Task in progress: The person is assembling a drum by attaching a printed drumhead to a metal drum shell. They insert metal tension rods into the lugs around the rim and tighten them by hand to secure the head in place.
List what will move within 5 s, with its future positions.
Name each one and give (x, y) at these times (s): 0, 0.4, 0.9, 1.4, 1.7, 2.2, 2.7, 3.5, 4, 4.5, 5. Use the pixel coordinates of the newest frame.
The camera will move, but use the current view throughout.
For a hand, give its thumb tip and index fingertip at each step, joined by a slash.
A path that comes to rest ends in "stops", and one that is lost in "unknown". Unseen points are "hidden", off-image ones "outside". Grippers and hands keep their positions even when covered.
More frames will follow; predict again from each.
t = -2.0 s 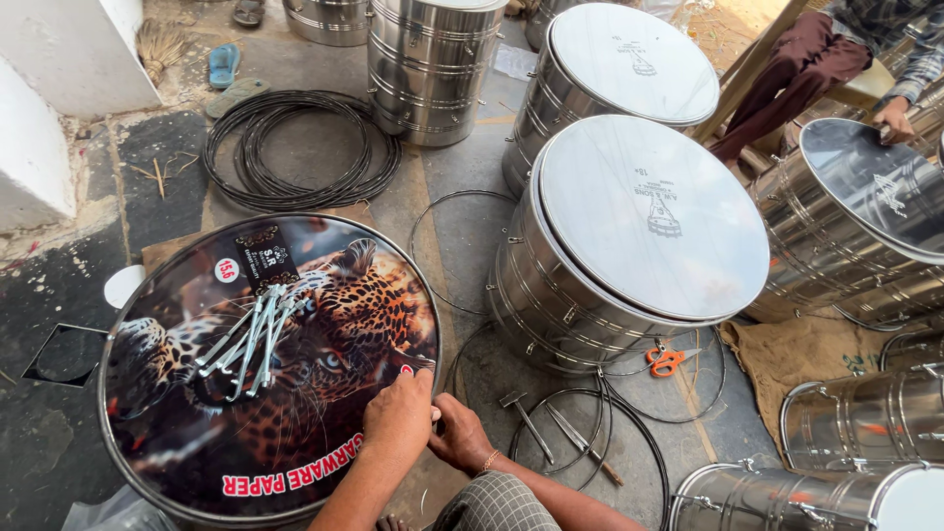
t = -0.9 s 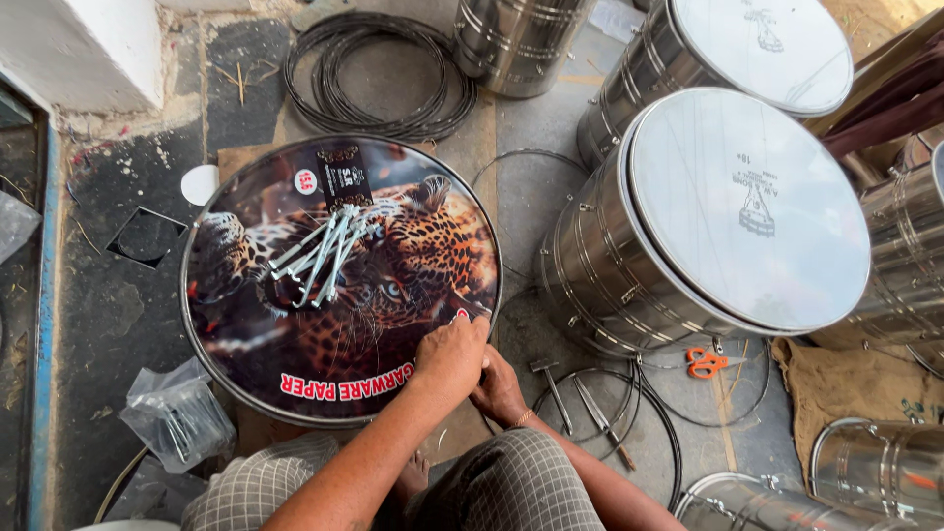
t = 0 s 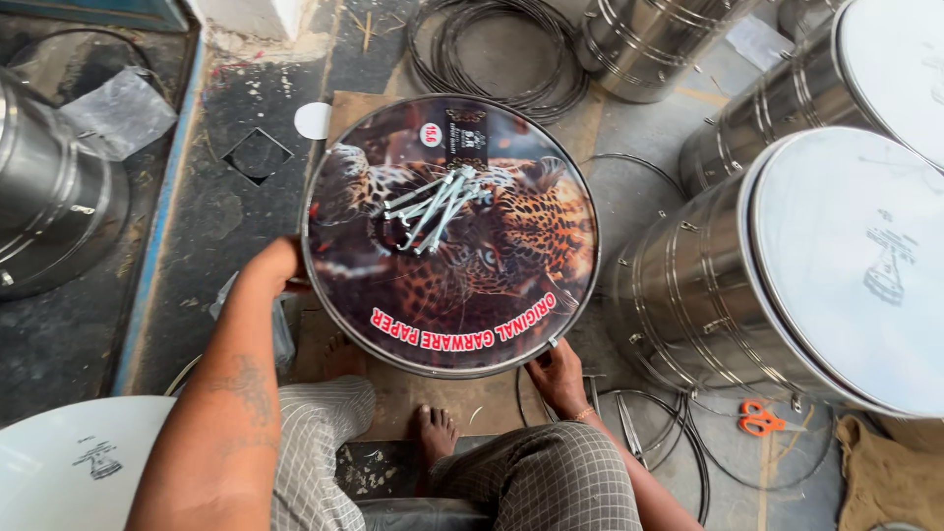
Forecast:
steel drum with leopard-print drumhead: (450, 236) (447, 233) (456, 229) (441, 233) (439, 246) (464, 257) (453, 259) (453, 251) (467, 255) (468, 266) (464, 268)
metal hooked tension rod: (552, 344) (551, 344) (556, 340) (588, 274) (587, 218) (599, 214) (599, 214) hidden hidden hidden hidden
left hand: (324, 245)/(328, 254) (339, 291)/(335, 305) (343, 300)/(342, 318) (386, 357)/(393, 371) (453, 385)/(461, 390) (485, 438)/(477, 452) (332, 197)/(320, 193) (327, 197)/(317, 206) (370, 313)/(361, 321) (387, 339)/(360, 320) (430, 394)/(430, 390)
right hand: (525, 353)/(535, 340) (524, 354)/(533, 339) (531, 352)/(537, 336) (566, 289)/(566, 286) (572, 234)/(570, 243) (621, 255)/(611, 264) (594, 287)/(601, 287) (595, 266)/(606, 262) (576, 181)/(576, 165) (492, 143)/(499, 111) (479, 148)/(485, 119)

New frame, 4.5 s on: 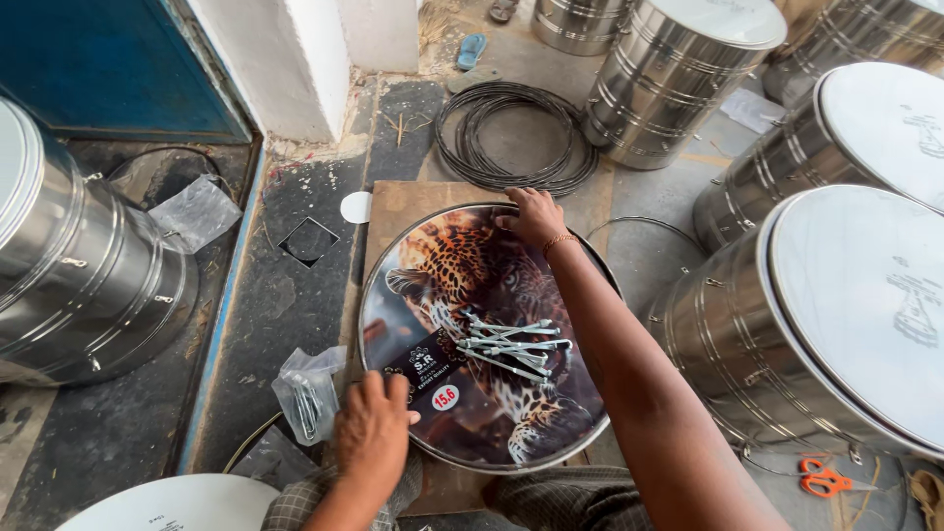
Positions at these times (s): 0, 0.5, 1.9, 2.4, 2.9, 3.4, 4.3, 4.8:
steel drum with leopard-print drumhead: (490, 336) (486, 338) (487, 323) (524, 318) (531, 315) (533, 326) (469, 345) (462, 352)
metal hooked tension rod: hidden hidden (570, 296) (597, 304) (590, 304) (610, 293) (599, 279) (591, 276)
left hand: (418, 413)/(393, 395) (462, 466)/(462, 462) (497, 302)/(492, 286) (638, 289)/(624, 283) (638, 283)/(624, 276) (600, 262)/(607, 252) (531, 235)/(530, 218) (510, 223)/(511, 214)
right hand: (504, 221)/(508, 193) (492, 225)/(496, 200) (583, 314)/(581, 300) (584, 314)/(580, 304) (597, 314)/(595, 295) (630, 291)/(625, 282) (597, 283)/(599, 271) (593, 285)/(596, 271)

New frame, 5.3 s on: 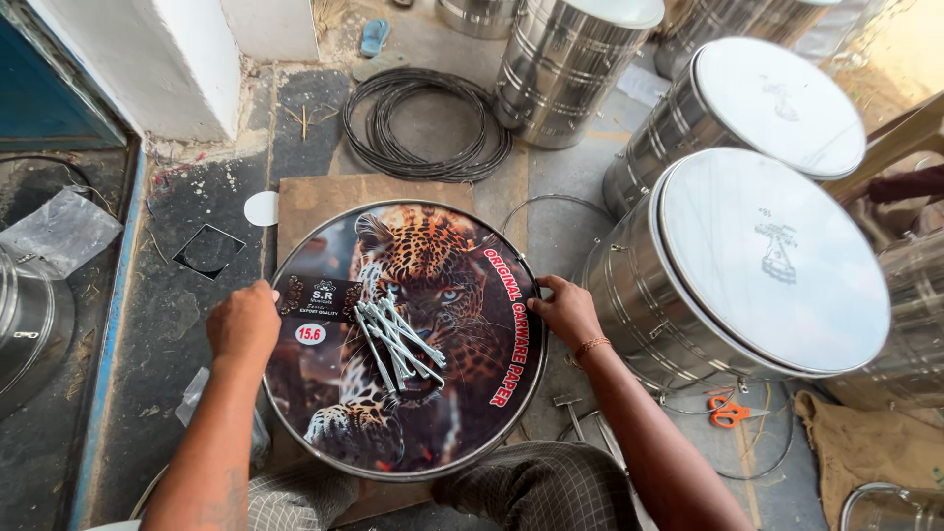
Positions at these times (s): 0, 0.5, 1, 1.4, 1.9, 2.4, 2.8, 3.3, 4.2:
steel drum with leopard-print drumhead: (404, 339) (402, 334) (394, 328) (396, 329) (400, 332) (403, 317) (405, 305) (411, 306) (399, 307)
left hand: (270, 292)/(267, 298) (263, 296)/(264, 300) (259, 287)/(258, 289) (268, 299)/(263, 295) (273, 304)/(264, 293) (273, 314)/(262, 310) (319, 398)/(305, 401) (335, 384)/(294, 370) (327, 387)/(293, 364)
right hand: (531, 302)/(539, 280) (532, 312)/(542, 299) (531, 315)/(543, 311) (535, 316)/(544, 310) (536, 331)/(547, 312) (526, 306)/(541, 272) (483, 222)/(475, 201) (444, 285)/(437, 280) (572, 384)/(561, 364)

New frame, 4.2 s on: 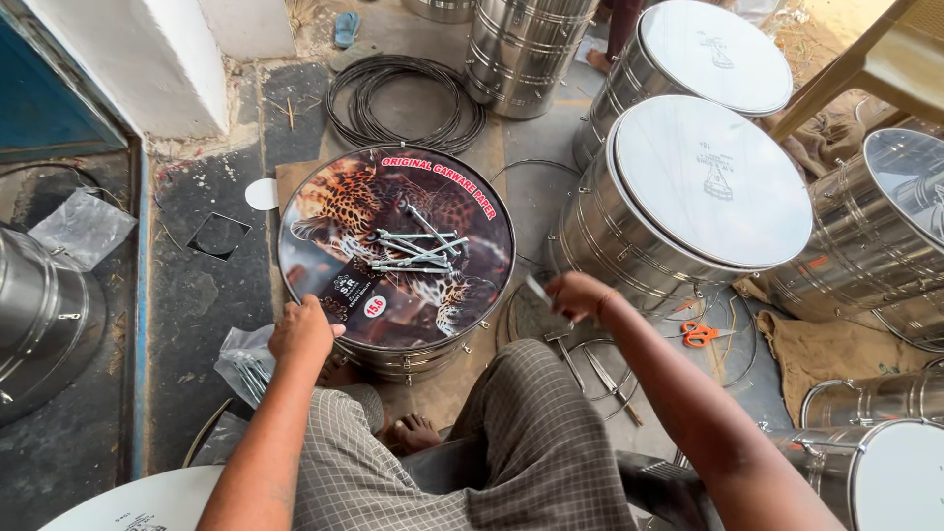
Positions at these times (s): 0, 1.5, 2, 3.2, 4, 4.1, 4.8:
steel drum with leopard-print drumhead: (397, 254) (389, 240) (388, 241) (409, 232) (414, 230) stops
metal hooked tension rod: (538, 289) (496, 306) (503, 294) (520, 291) (505, 311) stops
left hand: (342, 325)/(310, 308) (329, 326)/(301, 322) (328, 327)/(299, 323) (503, 315)/(496, 298) (493, 310)/(499, 294) stops
right hand: (554, 311)/(544, 297) (485, 325)/(488, 318) (484, 315)/(500, 311) (490, 310)/(496, 292) (496, 349)/(488, 323) (496, 350)/(489, 342) (495, 349)/(486, 326)

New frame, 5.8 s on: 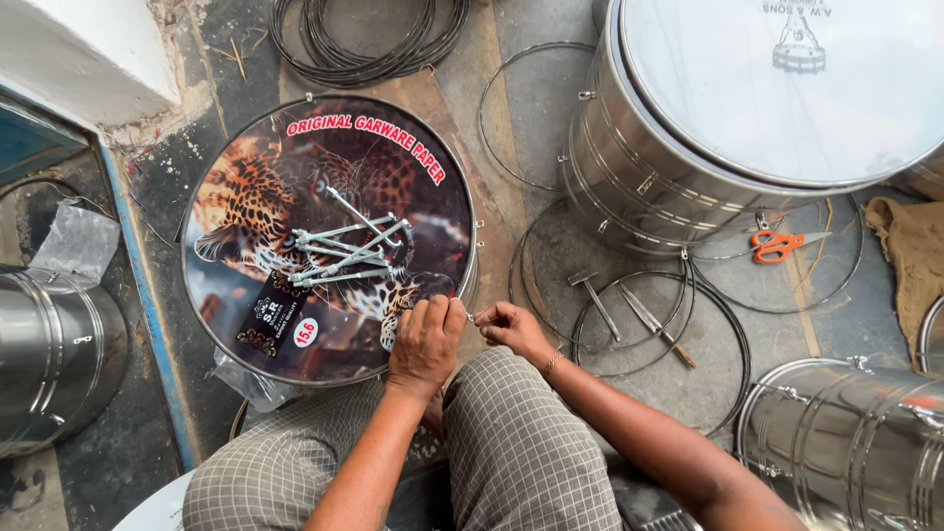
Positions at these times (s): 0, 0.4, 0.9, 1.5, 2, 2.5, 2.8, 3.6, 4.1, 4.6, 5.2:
steel drum with leopard-print drumhead: (329, 240) (330, 240) (332, 240) (334, 243) (331, 243) (331, 241) (328, 244) (326, 238) (314, 248) (312, 262) (312, 262)
metal hooked tension rod: (472, 317) (475, 314) (468, 312) (468, 317) (471, 314) (467, 314) hidden hidden hidden (446, 321) (446, 321)
left hand: (447, 317)/(453, 298) (453, 313)/(452, 301) (454, 306)/(451, 303) (454, 310)/(449, 305) (454, 305)/(449, 302) (456, 309)/(449, 309) (485, 267)/(463, 255) (518, 298)/(515, 231) (509, 280)/(499, 226) (336, 239)/(329, 241) (316, 268)/(307, 268)
right hand: (478, 331)/(470, 310) (479, 324)/(475, 307) (486, 298)/(487, 289) (463, 328)/(477, 313) (467, 325)/(468, 306) (465, 320)/(474, 310) (465, 329)/(472, 310) (463, 323)/(461, 297) (466, 322)/(459, 300) (484, 327)/(479, 308) (360, 346)/(323, 295)

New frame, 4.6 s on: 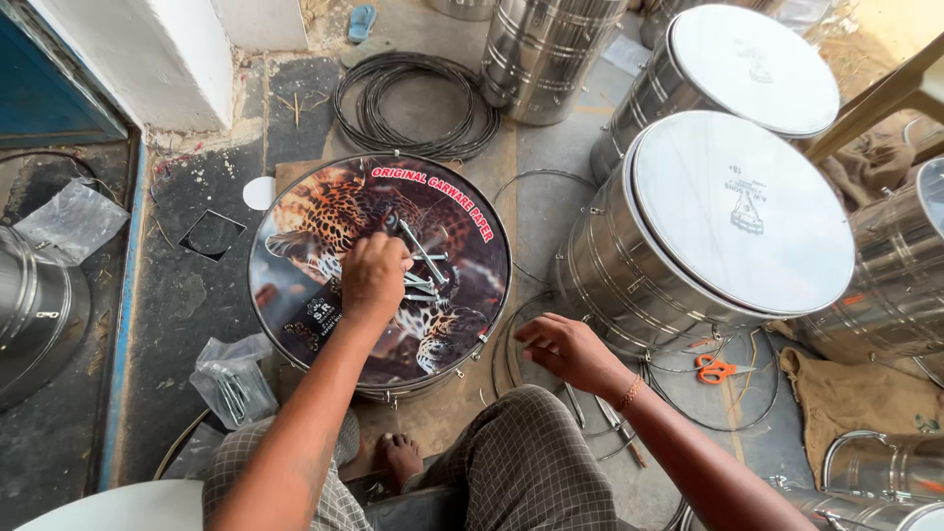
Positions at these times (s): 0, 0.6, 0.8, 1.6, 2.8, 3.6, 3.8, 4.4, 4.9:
metal hooked tension rod: hidden (374, 261) (372, 261) (371, 262) (440, 262) (504, 313) (501, 321) (494, 291) (503, 280)
left hand: (407, 258)/(401, 258) (403, 272)/(397, 270) (400, 271)/(395, 271) (400, 271)/(396, 271) (464, 277)/(456, 283) (463, 275)/(452, 271) (463, 276)/(452, 271) (469, 270)/(459, 264) (482, 282)/(473, 277)
right hand: (524, 351)/(520, 336) (438, 337)/(425, 288) (444, 333)/(424, 300) (454, 324)/(429, 287) (468, 309)/(465, 265) (510, 334)/(501, 327) (505, 342)/(499, 330) (495, 307)/(495, 283) (496, 285)/(499, 279)

